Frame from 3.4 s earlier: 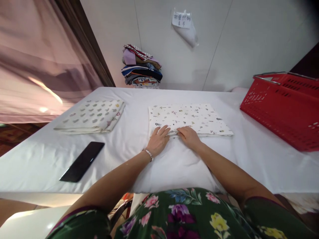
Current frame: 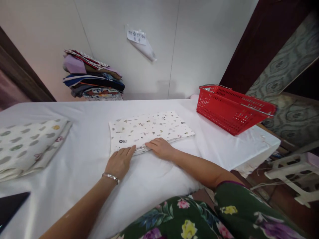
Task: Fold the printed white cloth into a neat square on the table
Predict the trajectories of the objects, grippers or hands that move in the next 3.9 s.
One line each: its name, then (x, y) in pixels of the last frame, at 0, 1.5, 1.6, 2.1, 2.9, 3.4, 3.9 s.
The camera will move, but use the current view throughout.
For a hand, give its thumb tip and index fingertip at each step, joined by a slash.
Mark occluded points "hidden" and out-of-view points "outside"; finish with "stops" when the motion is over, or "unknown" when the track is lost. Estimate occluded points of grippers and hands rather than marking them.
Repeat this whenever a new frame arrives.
left hand: (126, 156)/(134, 147) (126, 158)/(134, 149) (126, 159)/(135, 150) (127, 159)/(135, 150) (126, 159)/(135, 151) (124, 163)/(135, 152) (125, 165)/(136, 153)
right hand: (152, 149)/(145, 144) (189, 127)/(191, 128) (190, 129)/(191, 129) (188, 127)/(191, 130) (182, 123)/(186, 126) (183, 124)/(187, 127) (175, 128)/(175, 124)

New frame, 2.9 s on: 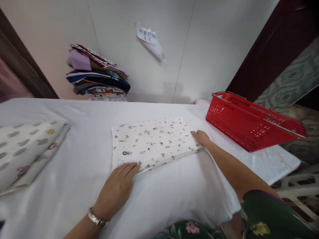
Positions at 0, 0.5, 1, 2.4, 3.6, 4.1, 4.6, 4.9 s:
white cloth with small printed figures: (156, 140) (159, 142) (160, 143) (159, 146) (160, 146) (161, 147) (161, 146) (163, 145)
left hand: (129, 178)/(140, 167) (127, 183)/(141, 169) (127, 185)/(141, 170) (115, 164)/(115, 156) (121, 161)/(119, 162) (116, 164)/(118, 158) (116, 162)/(116, 155) (115, 159)/(117, 156)
right hand: (192, 133)/(196, 136) (192, 134)/(197, 138) (184, 138)/(184, 132) (117, 168)/(124, 165) (124, 161)/(128, 162) (121, 166)/(125, 166) (123, 164)/(127, 165) (127, 158)/(130, 159)

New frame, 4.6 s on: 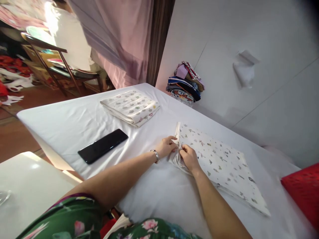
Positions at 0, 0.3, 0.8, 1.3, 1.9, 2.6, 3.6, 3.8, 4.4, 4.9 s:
white cloth with small printed figures: (217, 161) (219, 162) (218, 160) (215, 157) stops
left hand: (176, 146)/(177, 141) (175, 143)/(176, 142) (180, 131)/(178, 129) (177, 124)/(179, 125) (175, 120)/(176, 122) (182, 124)/(178, 124) (177, 120)/(176, 121) (178, 120)/(177, 121) (180, 130)/(174, 134) (179, 130)/(175, 133)
right hand: (180, 151)/(181, 153) (186, 149)/(186, 151) (189, 149)/(189, 150) (183, 150)/(184, 152) (177, 150)/(177, 153) (178, 151)/(178, 155) (178, 151)/(177, 155) (178, 152)/(177, 155) (178, 151)/(176, 149) (178, 152)/(175, 151)

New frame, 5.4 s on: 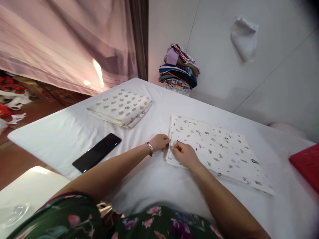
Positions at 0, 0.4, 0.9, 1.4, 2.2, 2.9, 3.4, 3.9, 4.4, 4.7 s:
white cloth with small printed figures: (213, 147) (212, 148) (209, 148) (207, 149) (205, 148) (205, 149) (208, 148) (209, 146) (202, 145) (200, 144)
left hand: (170, 140)/(168, 145) (170, 144)/(169, 145) (171, 143)/(169, 147) (171, 145)/(169, 147) (173, 146)/(170, 142) (169, 147)/(169, 148) (171, 140)/(170, 137) (173, 120)/(172, 121) (173, 113)/(172, 115) (171, 115)/(170, 115)
right hand: (173, 148)/(176, 153) (174, 149)/(176, 153) (172, 150)/(173, 154) (173, 135)/(175, 139) (176, 133)/(176, 133) (172, 134)/(173, 134) (216, 145)/(214, 143) (228, 154)/(227, 151) (229, 153)/(226, 149) (229, 153)/(226, 148)

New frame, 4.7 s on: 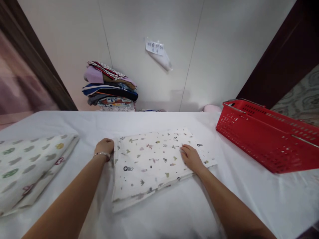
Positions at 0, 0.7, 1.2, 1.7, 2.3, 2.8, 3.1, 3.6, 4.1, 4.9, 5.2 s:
left hand: (114, 144)/(113, 143) (113, 144)/(113, 145) (116, 143)/(114, 145) (114, 145)/(115, 144) (120, 140)/(115, 144) (116, 140)/(114, 144) (124, 143)/(121, 138) (133, 157)/(128, 148) (133, 175)/(132, 161) (131, 195)/(132, 183) (135, 203)/(136, 191)
right hand: (183, 153)/(180, 149) (184, 129)/(187, 129) (184, 128)/(187, 128) (184, 129)/(187, 126) (177, 133)/(177, 131) (177, 134)/(177, 131) (177, 133)/(177, 130) (169, 146)/(169, 140) (167, 159)/(165, 150) (213, 150)/(210, 150) (210, 152)/(211, 155)

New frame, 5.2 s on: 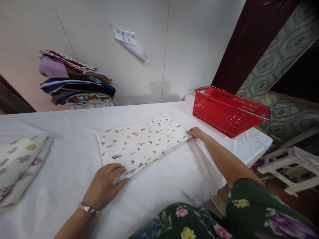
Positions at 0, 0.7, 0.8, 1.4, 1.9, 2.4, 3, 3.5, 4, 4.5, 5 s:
white cloth with small printed figures: (143, 140) (142, 142) (142, 141) (148, 141) (144, 147) (145, 147) (149, 143) (152, 141) stops
left hand: (126, 179)/(125, 170) (125, 178)/(127, 170) (124, 179)/(127, 170) (113, 188)/(128, 173) (126, 184)/(128, 176) (114, 175)/(115, 176) (95, 151)/(98, 150) (104, 135)/(99, 141) (96, 133)/(95, 136) (107, 139)/(105, 137) (112, 184)/(114, 179)

